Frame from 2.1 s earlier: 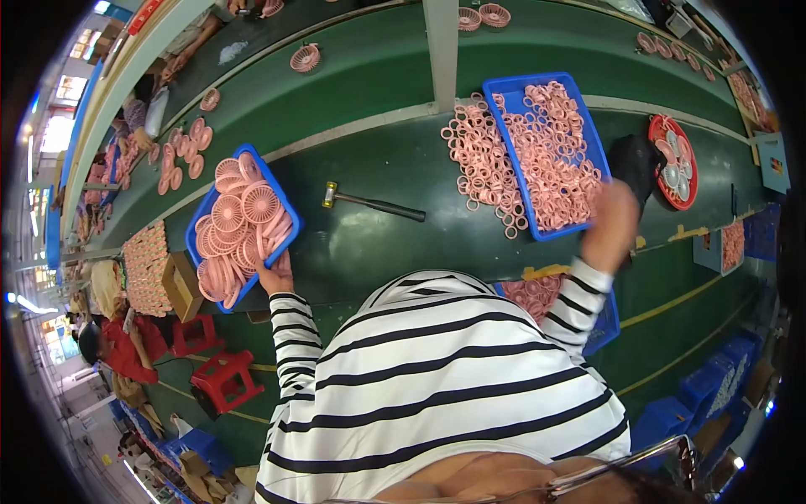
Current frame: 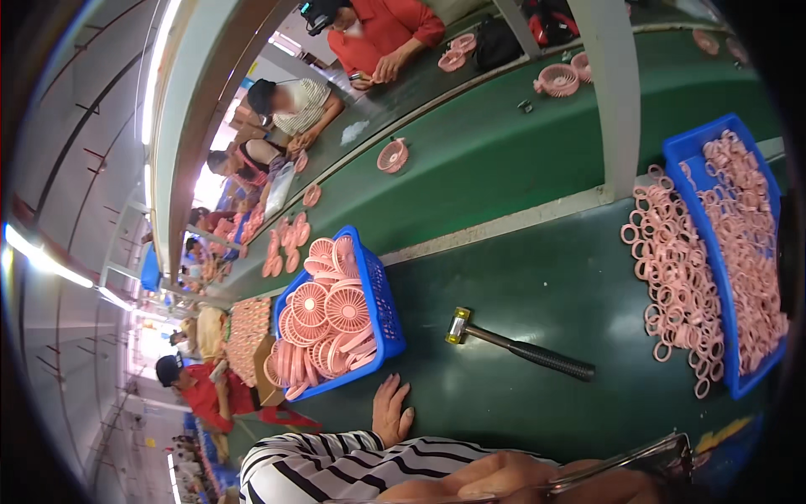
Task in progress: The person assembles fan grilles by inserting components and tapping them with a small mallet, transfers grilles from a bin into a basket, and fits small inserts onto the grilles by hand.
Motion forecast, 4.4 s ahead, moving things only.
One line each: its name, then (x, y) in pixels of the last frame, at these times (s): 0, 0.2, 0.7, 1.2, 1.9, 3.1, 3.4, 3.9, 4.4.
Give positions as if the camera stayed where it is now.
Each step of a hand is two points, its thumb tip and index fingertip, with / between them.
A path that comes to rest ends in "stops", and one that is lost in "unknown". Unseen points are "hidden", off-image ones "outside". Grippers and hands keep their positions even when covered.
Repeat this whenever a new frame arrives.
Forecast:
pink round fan grille: hidden hidden hidden hidden hidden (454, 375) (457, 376) (486, 382) (494, 408)
small pink ring insert: hidden hidden hidden hidden hidden (507, 394) (470, 413) (473, 401) hidden
left hand: (412, 411)/(405, 386) (417, 410)/(410, 385) (341, 400)/(335, 395) (343, 366)/(331, 364) (351, 331)/(339, 336) (451, 401)/(437, 375) (420, 384)/(439, 381) (470, 410)/(462, 396) (482, 423)/(485, 401)
right hand: (475, 369)/(463, 362) (500, 364)/(488, 356) (530, 435)/(531, 424) (649, 310)/(663, 310) (658, 296)/(663, 295) (511, 404)/(511, 402) (476, 422)/(473, 420) (474, 410)/(477, 406) (502, 423)/(491, 405)

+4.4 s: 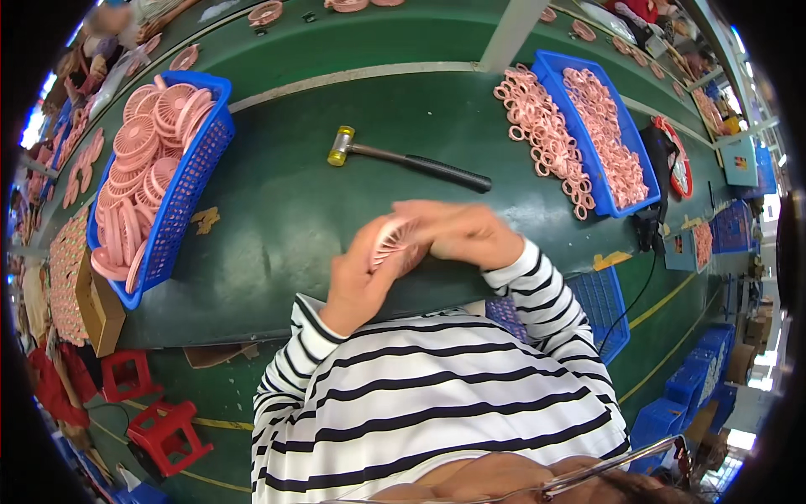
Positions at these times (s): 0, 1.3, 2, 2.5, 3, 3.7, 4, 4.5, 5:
pink round fan grille: (395, 243) (389, 220) stops
pink round fan grille: hidden (225, 203) (393, 215) (401, 223) (341, 205) (323, 216) stops
pink round fan grille: hidden hidden hidden hidden hidden (89, 250) (230, 208) (255, 222) (355, 216)
small pink ring insert: hidden (503, 147) (415, 218) hidden hidden hidden hidden hidden hidden
small pink ring insert: hidden (491, 131) (491, 131) (491, 131) (474, 137) (446, 147) (441, 170) (436, 176) (370, 224)
left hand: (396, 253)/(397, 220) (221, 217)/(216, 196) (360, 209)/(375, 196) (391, 242)/(386, 205) (347, 228)/(344, 196) (96, 250)/(89, 259) (216, 212)/(190, 194) (264, 233)/(250, 214) (319, 218)/(336, 196)
right hand: (433, 233)/(414, 216) (505, 141)/(511, 144) (419, 226)/(427, 221) (403, 232)/(402, 210) (465, 134)/(469, 123) (448, 157)/(454, 155) (439, 185)/(444, 185) (426, 191)/(437, 189) (375, 241)/(384, 231)

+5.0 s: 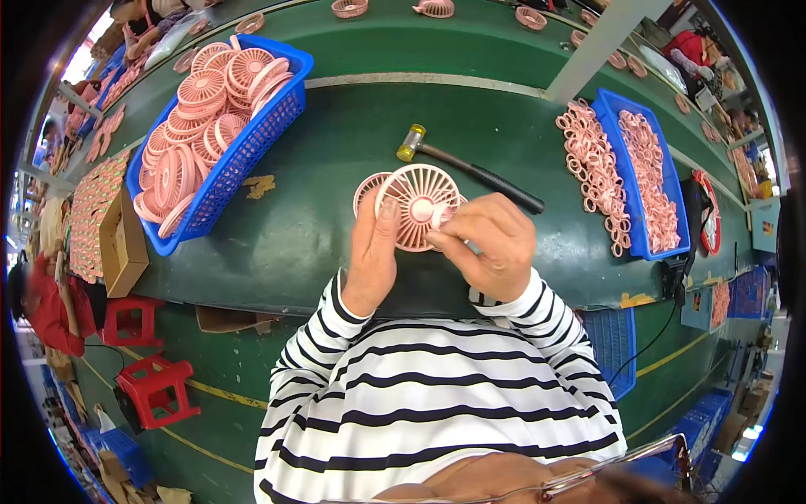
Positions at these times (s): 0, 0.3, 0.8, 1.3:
pink round fan grille: (419, 207) (426, 207) (436, 258) (317, 208)
small pink ring insert: (440, 215) (431, 208) (447, 261) hidden
left hand: (386, 201)/(402, 185) (409, 215)/(410, 188) (429, 257)/(423, 216) (304, 216)/(289, 195)
right hand: (436, 233)/(448, 225) (429, 222)/(439, 214) (463, 252)/(443, 221) (575, 173)/(581, 176)

